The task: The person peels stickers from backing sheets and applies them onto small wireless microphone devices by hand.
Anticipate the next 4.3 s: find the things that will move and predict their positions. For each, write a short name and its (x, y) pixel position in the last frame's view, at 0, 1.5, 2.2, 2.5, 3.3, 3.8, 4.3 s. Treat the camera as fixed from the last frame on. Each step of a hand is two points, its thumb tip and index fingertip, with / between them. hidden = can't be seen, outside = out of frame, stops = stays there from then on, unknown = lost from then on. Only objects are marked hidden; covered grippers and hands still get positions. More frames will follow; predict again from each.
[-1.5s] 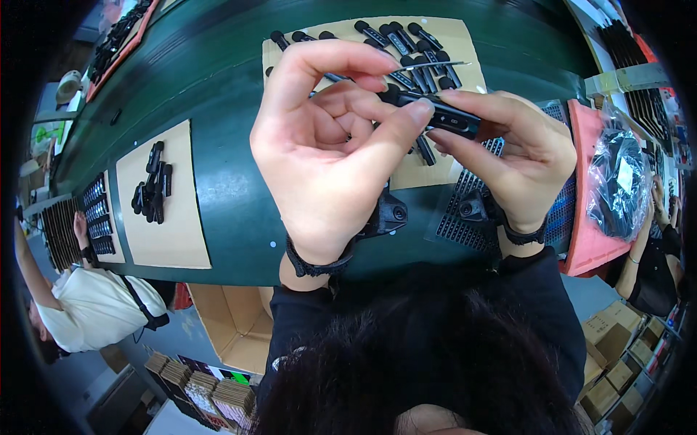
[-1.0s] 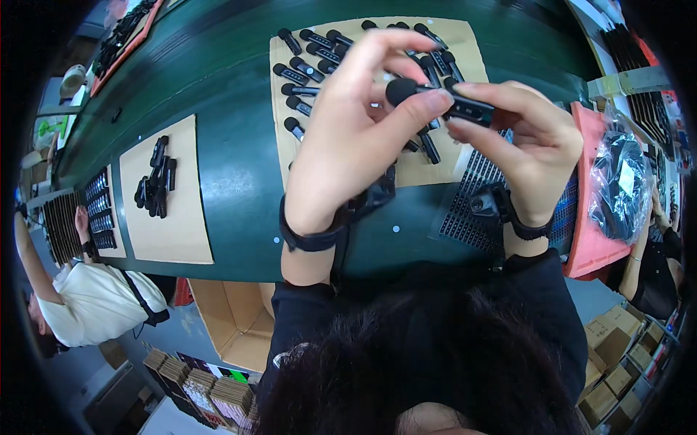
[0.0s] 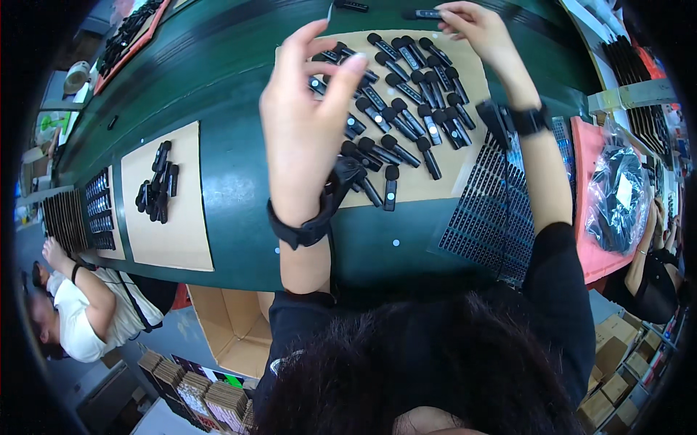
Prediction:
black wireless microphone: (425, 14) (372, 31) stops
black wireless microphone: hidden (433, 106) (440, 112) (450, 112) (441, 89) (419, 17) (374, 60)
left hand: (363, 61)/(334, 26) (412, 115)/(399, 123) (425, 112)/(410, 117) (430, 108)/(416, 117) (426, 90)/(428, 74) (357, 58)/(326, 20) (368, 64)/(357, 47)
right hand: (444, 19)/(437, 15) (434, 123)/(429, 81) (432, 126)/(430, 86) (438, 122)/(437, 82) (460, 106)/(454, 77) (439, 19)/(429, 14) (399, 58)/(380, 42)

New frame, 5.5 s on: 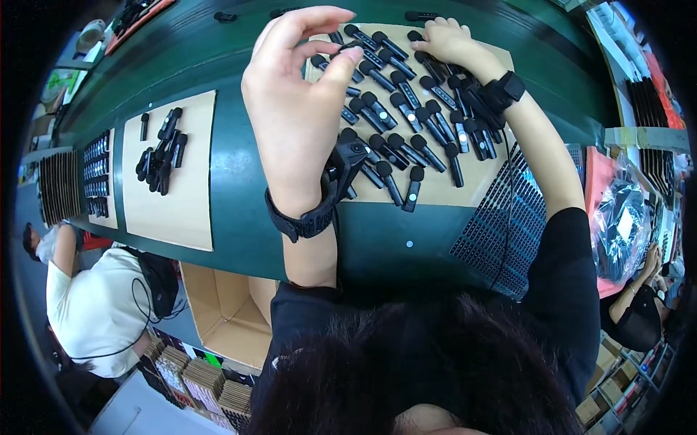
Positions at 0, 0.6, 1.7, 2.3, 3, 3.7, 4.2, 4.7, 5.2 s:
black wireless microphone: (418, 39) (411, 46) (470, 100) (462, 97) (464, 22) (521, 48) stops
left hand: (356, 50)/(340, 12) (357, 70)/(333, 34) (424, 98)/(413, 72) (452, 98)/(451, 83) (401, 42)/(388, 32) (524, 154)/(524, 150) (520, 147)/(517, 148) (528, 216)/(530, 213) (464, 132)/(472, 119)
right hand: (416, 46)/(432, 37) (418, 57)/(412, 34) (459, 110)/(453, 71) (460, 106)/(450, 74) (453, 14)/(450, 10) (532, 155)/(542, 154) (522, 154)/(540, 150) (525, 144)/(537, 143) (482, 91)/(493, 92)

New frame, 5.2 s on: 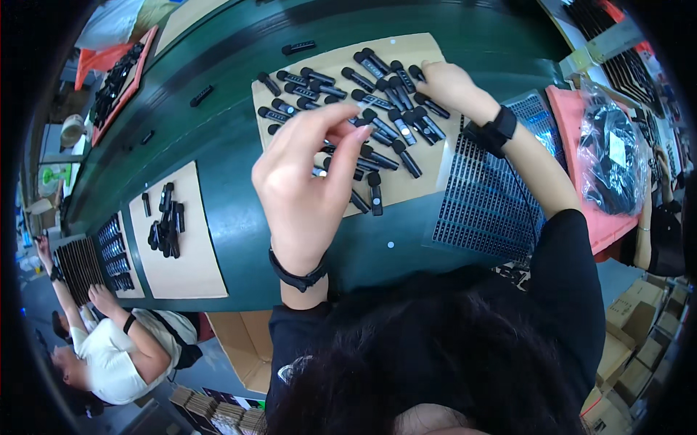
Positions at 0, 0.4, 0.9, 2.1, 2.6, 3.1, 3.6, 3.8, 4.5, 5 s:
black wireless microphone: (419, 75) (373, 71) (270, 141) (234, 175) (245, 156) (320, 40) (309, 47) stops
black wireless microphone: hidden hidden hidden hidden hidden (360, 60) (360, 60) (359, 56) (137, 205) (200, 167)
narrow strip of black stickers: (359, 122) (308, 77) (300, 60) hidden hidden (284, 67) hidden hidden hidden hidden
left hand: (355, 129)/(352, 116) (312, 136)/(272, 89) (337, 134)/(297, 78) (360, 99)/(316, 56) (331, 102)/(290, 60) (299, 96)/(274, 74) (285, 102)/(277, 102) (294, 104)/(287, 105) (303, 115)/(296, 118) (307, 113)/(298, 118)
right hand: (415, 79)/(427, 75) (406, 69)/(394, 62) (370, 119)/(426, 20) (350, 123)/(365, 49) (378, 109)/(354, 82) (369, 23)/(365, 23) (377, 57)/(381, 48) (385, 62)/(389, 52) (365, 97)/(350, 29) (368, 117)/outside

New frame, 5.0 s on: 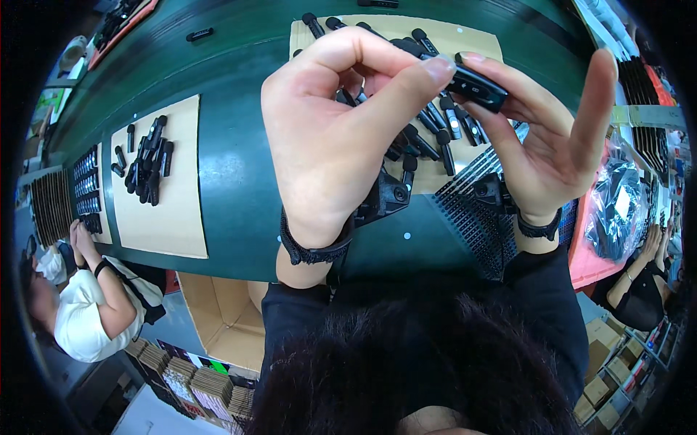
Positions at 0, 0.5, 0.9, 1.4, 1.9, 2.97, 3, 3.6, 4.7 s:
black wireless microphone: (457, 78) (476, 80) (462, 73) (436, 58) (406, 33) hidden hidden hidden (333, 4)
black wireless microphone: hidden hidden hidden hidden hidden (403, 13) (406, 17) (428, 79) (432, 52)
left hand: (426, 73)/(416, 75) (438, 76)/(425, 80) (424, 67)/(414, 54) (432, 65)/(429, 41) (399, 42)/(396, 20) (366, 61)/(350, 27) (366, 69)/(349, 29) (381, 76)/(348, 33) (426, 62)/(418, 47)
right hand: (479, 108)/(609, 46) (481, 110)/(606, 43) (491, 93)/(568, 19) (467, 74)/(459, 41) (448, 40)/(431, 20) (417, 33)/(424, 24) (420, 33)/(423, 22) (435, 99)/(441, 47) (454, 57)/(439, 28)

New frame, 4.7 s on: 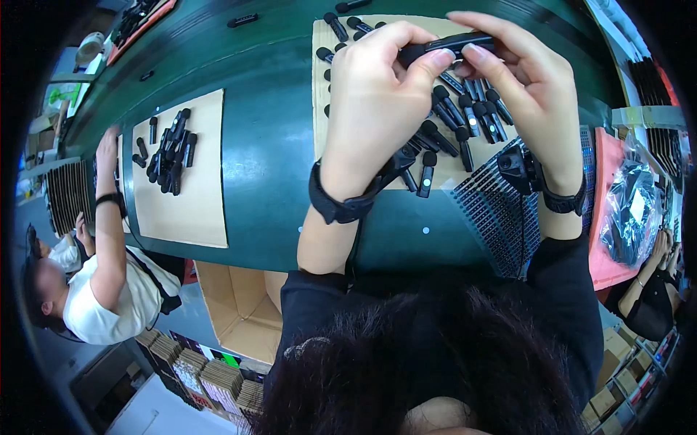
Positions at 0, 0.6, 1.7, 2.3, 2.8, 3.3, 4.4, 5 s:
black wireless microphone: (446, 48) (423, 29) (322, 8) stops
black wireless microphone: hidden hidden (417, 35) (455, 72) (459, 77) (450, 66) outside outside
left hand: (442, 59)/(435, 45) (397, 51)/(392, 42) (382, 60)/(368, 28) (401, 77)/(378, 53) (413, 83)/(382, 62) (430, 60)/(417, 33) (449, 78)/(434, 70) (535, 122)/(533, 119)
right hand: (468, 54)/(454, 27) (441, 23)/(426, 16) (424, 39)/(427, 32) (456, 90)/(449, 46) (458, 94)/(457, 48) (473, 84)/(471, 45) (467, 19)/(464, 8) (537, 119)/(550, 120)

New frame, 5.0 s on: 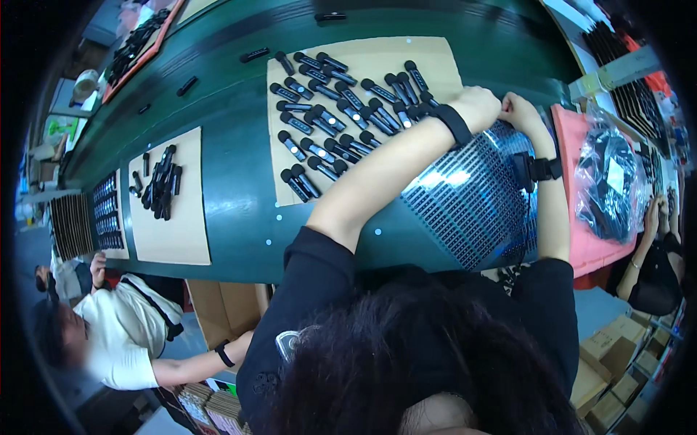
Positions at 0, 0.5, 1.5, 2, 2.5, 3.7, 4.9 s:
black wireless microphone: (416, 76) (416, 76) (398, 91) (411, 93) (427, 98) (408, 94) (385, 22)
left hand: (485, 114)/(484, 112) (463, 142)/(470, 130) (353, 95)/(337, 65) (362, 95)/(355, 68) (381, 102)/(374, 80) (385, 93)/(387, 82) (306, 88)/(301, 75)
right hand: (493, 112)/(507, 111) (443, 79)/(451, 74) (400, 105)/(387, 71) (407, 109)/(396, 73) (412, 109)/(401, 71) (407, 105)/(391, 76) (437, 31)/(433, 23)

